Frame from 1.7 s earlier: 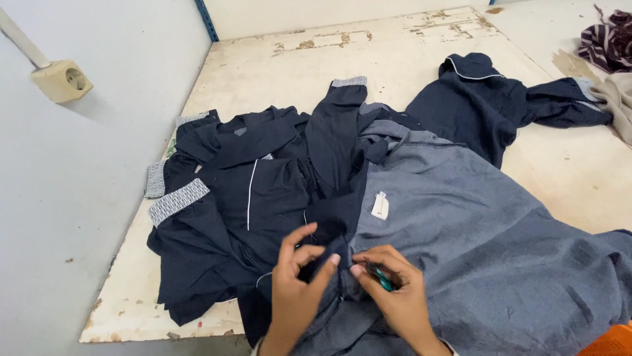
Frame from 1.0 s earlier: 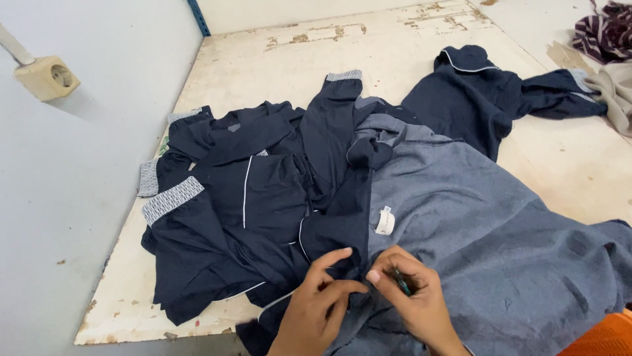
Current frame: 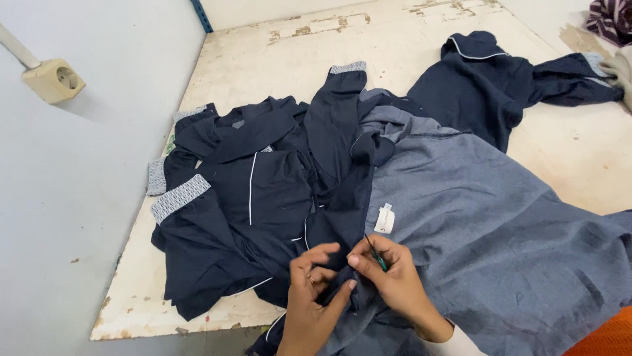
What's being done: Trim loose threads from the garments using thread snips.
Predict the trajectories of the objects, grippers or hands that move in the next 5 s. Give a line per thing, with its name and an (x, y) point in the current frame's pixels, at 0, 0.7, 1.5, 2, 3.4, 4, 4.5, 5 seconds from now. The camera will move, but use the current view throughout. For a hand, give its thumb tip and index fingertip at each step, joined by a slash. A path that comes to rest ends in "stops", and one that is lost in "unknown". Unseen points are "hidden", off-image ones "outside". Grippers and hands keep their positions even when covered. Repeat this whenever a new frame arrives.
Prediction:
teal and black thread snips: (378, 257) (376, 279) (394, 260) (353, 303) (392, 274) (424, 295) (453, 251) (437, 240)
navy garment with white lace pocket: (464, 247) (465, 246) (460, 242) (452, 242) (454, 241) (452, 243) (449, 243) (441, 244)
left hand: (351, 285)/(328, 264) (340, 277)/(341, 250) (251, 270)/(160, 268) (306, 303)/(308, 284) (339, 299)/(333, 284) (327, 296)/(310, 300) (301, 319)/(291, 299) (302, 293)/(298, 272)
right hand: (350, 256)/(353, 263) (359, 270)/(371, 258) (368, 267)/(386, 238) (333, 304)/(337, 276) (354, 293)/(358, 259) (388, 287)/(391, 285) (435, 228)/(424, 231) (430, 248)/(419, 228)

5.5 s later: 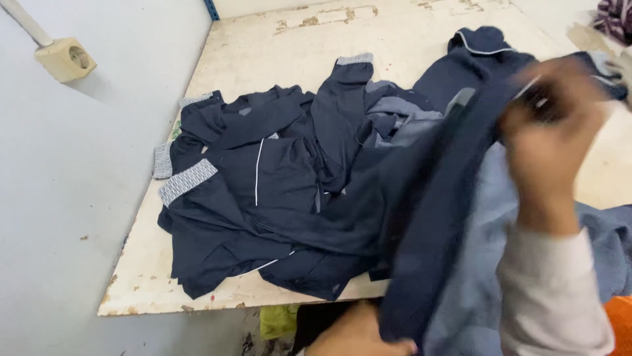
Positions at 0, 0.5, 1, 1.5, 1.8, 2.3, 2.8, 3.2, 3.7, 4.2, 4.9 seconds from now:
teal and black thread snips: (540, 102) (539, 205) (538, 277) (489, 280) (523, 268) (504, 287) (499, 293) (500, 296) (530, 307) (493, 323) outside
navy garment with white lace pocket: (449, 222) (405, 162) (389, 201) (382, 203) (382, 204) (392, 204) (407, 213) (403, 215) (393, 211) (403, 219) (419, 233)
left hand: (417, 350)/(398, 314) (157, 140)/(162, 144) (230, 252)/(224, 238) outside/(433, 337) (413, 339)/(425, 325) (463, 288)/(468, 255) (453, 258)/(469, 264) (456, 273)/(465, 283) (435, 290)/(443, 271) outside/(392, 348) (374, 319)/(365, 316)
right hand: (514, 108)/(518, 88) outside/(609, 108) (519, 264)/(505, 256) (474, 274)/(483, 252) (507, 255)/(507, 251) (485, 264)/(480, 270) (477, 297)/(507, 273) (486, 282)/(491, 278) (527, 317)/(511, 286) unknown

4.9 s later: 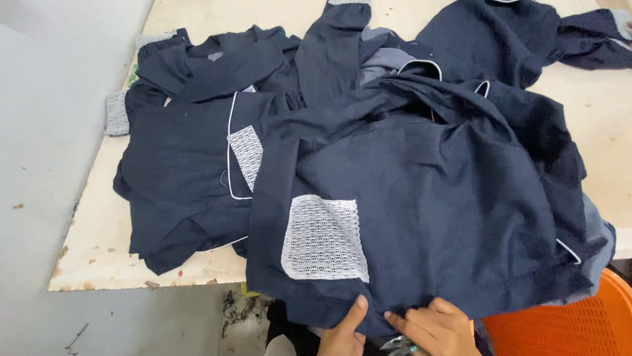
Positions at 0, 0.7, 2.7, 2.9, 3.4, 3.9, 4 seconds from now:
teal and black thread snips: (403, 345) (387, 294) hidden (527, 236) (337, 98) hidden hidden
navy garment with white lace pocket: (420, 213) (409, 207) outside hidden hidden hidden hidden
navy shirt with white piping and patterned cuffs: (344, 64) (344, 64) (344, 64) (344, 64) (366, 112) (469, 70) (476, 90)
left hand: (359, 296)/(350, 290) (349, 295)/(331, 278) (350, 175)/(346, 146) (331, 150)/(306, 107) (309, 127)/(287, 94) (297, 131)/(290, 88) (293, 137)/(294, 93)
right hand: (406, 342)/(387, 313) (373, 306)/(378, 290) unknown

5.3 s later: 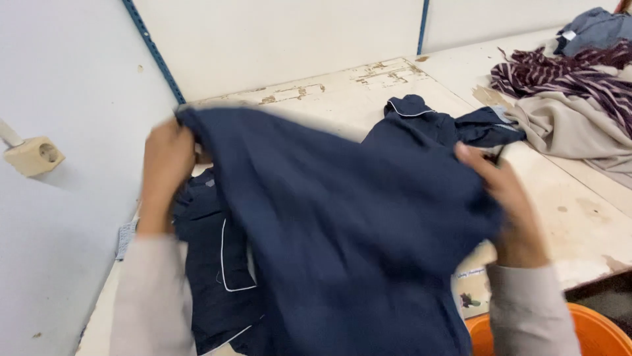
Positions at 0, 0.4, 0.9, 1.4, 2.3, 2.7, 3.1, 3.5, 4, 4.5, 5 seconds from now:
teal and black thread snips: (494, 155) (438, 188) (479, 160) (409, 252) (334, 213) (340, 219) (326, 240) (342, 230) (324, 222) (317, 227) (319, 225)
navy shirt with white piping and patterned cuffs: (355, 222) (339, 187) (346, 184) (328, 201) (306, 188) stops
left hand: (185, 137)/(194, 155) (256, 170)/(220, 146) (289, 211)/(285, 194) (294, 237)/(298, 207) (339, 253)/(297, 221) (312, 235)/(307, 228) (310, 242)/(308, 244) (315, 238)/(304, 226) (298, 237)/(288, 224) (304, 240)/(297, 227) (303, 240)/(299, 228)
right hand: (462, 155)/(461, 158) (410, 196)/(431, 169) (469, 159)/(460, 133) (379, 261)/(371, 241) (315, 220)/(313, 209) (322, 219)/(323, 211) (335, 238)/(312, 231) (330, 224)/(320, 218) (320, 225)/(323, 214) (316, 227)/(316, 221) (318, 226)/(319, 221)

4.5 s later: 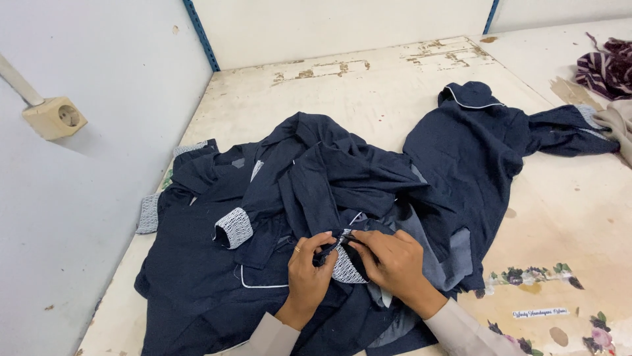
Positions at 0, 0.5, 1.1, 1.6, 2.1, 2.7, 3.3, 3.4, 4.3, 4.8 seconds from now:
teal and black thread snips: (354, 240) (356, 238) (377, 239) (393, 228) (383, 249) (399, 230) (393, 233) (391, 236) (370, 251) (370, 254)
left hand: (334, 249)/(328, 235) (334, 249)/(331, 236) (315, 234)/(311, 219) (300, 241)/(310, 234) (289, 233)/(285, 222) (363, 279)/(344, 255) (324, 240)/(333, 244) (312, 236)/(324, 240) (340, 255)/(332, 252) (347, 259)/(342, 255)
right hand: (353, 241)/(353, 233) (356, 239)/(356, 233) (357, 235)/(356, 224) (372, 223)/(375, 212) (362, 265)/(360, 257) (377, 238)/(376, 230) (372, 240)/(372, 234) (368, 243)/(370, 237) (357, 256)/(357, 246) (356, 257)/(355, 251)

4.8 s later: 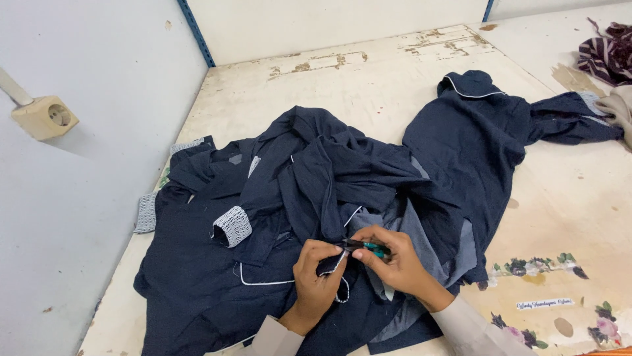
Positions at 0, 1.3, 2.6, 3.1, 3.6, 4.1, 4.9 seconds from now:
teal and black thread snips: (368, 248) (369, 256) (414, 288) (378, 310) (352, 327) (340, 327) (492, 262)
navy shirt with white piping and patterned cuffs: (346, 180) (345, 184) (384, 215) (380, 215) (375, 212) (375, 212) (385, 214)
left hand: (345, 254)/(340, 249) (347, 282)/(355, 258) (380, 341)/(386, 334) (341, 328)/(322, 326) (334, 332)/(327, 332) (333, 332)/(326, 332) outside
right hand: (355, 251)/(353, 245) (353, 266)/(352, 239) (393, 288)/(399, 258) (361, 314)/(365, 300) (334, 329)/(335, 322) (334, 330)/(336, 323) outside

